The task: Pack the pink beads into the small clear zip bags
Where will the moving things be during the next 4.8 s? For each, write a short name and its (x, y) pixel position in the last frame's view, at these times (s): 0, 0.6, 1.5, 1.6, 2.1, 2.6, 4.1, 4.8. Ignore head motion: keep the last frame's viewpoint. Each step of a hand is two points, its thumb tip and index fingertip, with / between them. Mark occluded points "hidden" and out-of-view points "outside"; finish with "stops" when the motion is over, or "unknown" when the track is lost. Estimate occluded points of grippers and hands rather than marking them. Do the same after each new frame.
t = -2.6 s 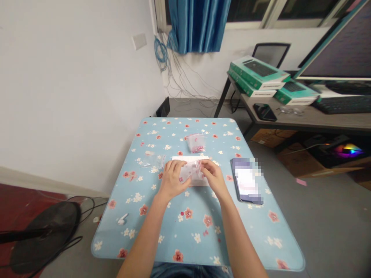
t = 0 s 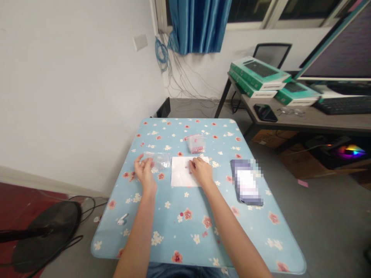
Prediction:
small clear zip bag: (195, 144) (195, 144) (194, 144) (195, 144) (187, 152) (187, 162) (182, 167) (188, 174)
left hand: (151, 159)/(143, 155) (161, 163)/(156, 155) (165, 161)/(165, 157) (165, 161)/(165, 158) (171, 160)/(171, 156) (175, 163)/(175, 162) (183, 170)/(186, 174) (189, 178)/(189, 165)
right hand: (192, 162)/(193, 165) (192, 163)/(193, 165) (203, 150)/(200, 147) (203, 150)/(200, 148) (200, 156)/(201, 159) (197, 163)/(198, 165) (188, 170)/(185, 174) (197, 170)/(192, 167)

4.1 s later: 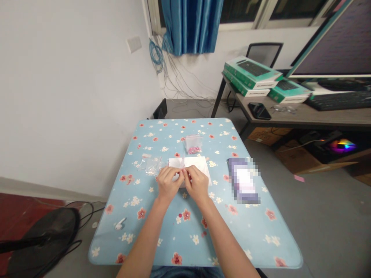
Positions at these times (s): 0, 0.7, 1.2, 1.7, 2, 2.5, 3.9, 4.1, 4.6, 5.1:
small clear zip bag: (179, 168) (184, 174) (186, 173) (186, 169) (187, 171) (186, 168) (189, 173) (191, 174) (187, 171) (180, 166)
handful of pink beads: hidden hidden hidden hidden hidden (192, 170) (192, 179) (193, 180) (190, 179) (191, 176)
left hand: (180, 171)/(183, 175) (186, 179)/(186, 165) (191, 179)/(186, 162) (181, 172)/(181, 160) (180, 172)/(186, 168) (180, 168)/(176, 159) (189, 181)/(185, 164) (196, 188)/(186, 160) (192, 181)/(183, 160) (181, 168)/(179, 168)
right hand: (185, 171)/(182, 175) (193, 170)/(189, 167) (194, 169)/(191, 169) (198, 164)/(195, 164) (189, 166)/(190, 167) (199, 165)/(201, 168) unknown

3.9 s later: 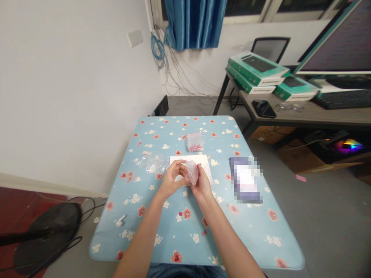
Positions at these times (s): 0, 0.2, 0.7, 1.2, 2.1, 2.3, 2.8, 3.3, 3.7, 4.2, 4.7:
small clear zip bag: (191, 171) (192, 172) (188, 170) (181, 165) (152, 160) (154, 162) (154, 163) (156, 164) (157, 163) (156, 165) (152, 163)
handful of pink beads: (194, 178) (194, 179) (192, 177) (192, 175) (194, 166) (194, 166) (194, 166) (194, 166) stops
left hand: (191, 180)/(187, 163) (197, 187)/(187, 159) (193, 180)/(185, 158) (182, 167)/(181, 166) (158, 160)/(156, 161) (156, 160)/(151, 157) (155, 164)/(147, 153) (164, 162)/(164, 156) (154, 161)/(149, 154) (153, 160)/(152, 156) (162, 160)/(161, 157)

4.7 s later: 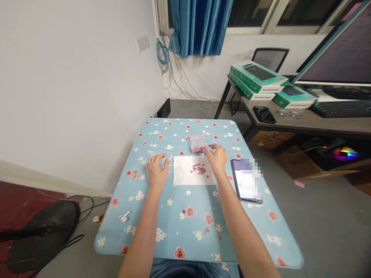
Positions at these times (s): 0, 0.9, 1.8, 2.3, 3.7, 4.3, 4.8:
small clear zip bag: (198, 144) (191, 147) (189, 166) (193, 168) (191, 178) (185, 181) (186, 178)
handful of pink beads: (198, 149) (198, 149) (199, 167) (200, 168) (191, 180) hidden hidden
left hand: (166, 160)/(166, 156) (173, 159)/(173, 155) (180, 168)/(179, 170) (184, 169)/(183, 174) (185, 179)/(184, 184) (190, 189)/(188, 170) (186, 187)/(190, 168)
right hand: (206, 147)/(209, 147) (202, 154)/(202, 157) (200, 160)/(200, 162) (200, 160)/(200, 161) (198, 177)/(201, 188) (194, 180)/(193, 182) (188, 176)/(185, 185)

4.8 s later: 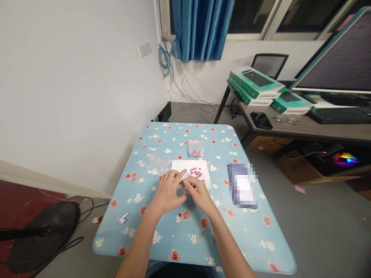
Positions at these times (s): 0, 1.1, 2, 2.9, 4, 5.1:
small clear zip bag: (183, 181) (189, 181) (173, 165) (158, 164) (157, 167) (158, 163)
handful of pink beads: hidden (191, 187) (198, 180) (191, 169) (192, 169) (196, 172)
left hand: (183, 191)/(187, 172) (188, 187)/(187, 175) (166, 170)/(165, 170) (155, 167)/(152, 162) (149, 168)/(147, 162) (155, 167)/(155, 162)
right hand: (184, 181)/(182, 188) (190, 176)/(189, 182) (196, 171)/(197, 185) (189, 165)/(191, 168) (189, 165)/(191, 168) (205, 153)/(205, 157)

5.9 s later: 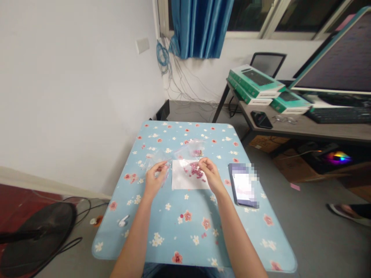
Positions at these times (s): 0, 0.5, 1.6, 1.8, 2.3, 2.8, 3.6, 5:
small clear zip bag: (187, 158) (181, 170) (182, 178) (182, 179) (182, 179) (181, 175) (187, 182) (188, 177)
left hand: (167, 167)/(167, 163) (168, 169)/(169, 173) (181, 186)/(175, 187) (182, 187)/(175, 188) (182, 183)/(177, 188) (175, 177)/(172, 185) (185, 188)/(186, 174) (176, 177)/(177, 169)
right hand: (199, 163)/(199, 165) (193, 168)/(194, 171) (179, 179)/(185, 187) (178, 181)/(182, 189) (180, 181)/(181, 191) (188, 179)/(191, 187) (196, 181)/(200, 189) unknown

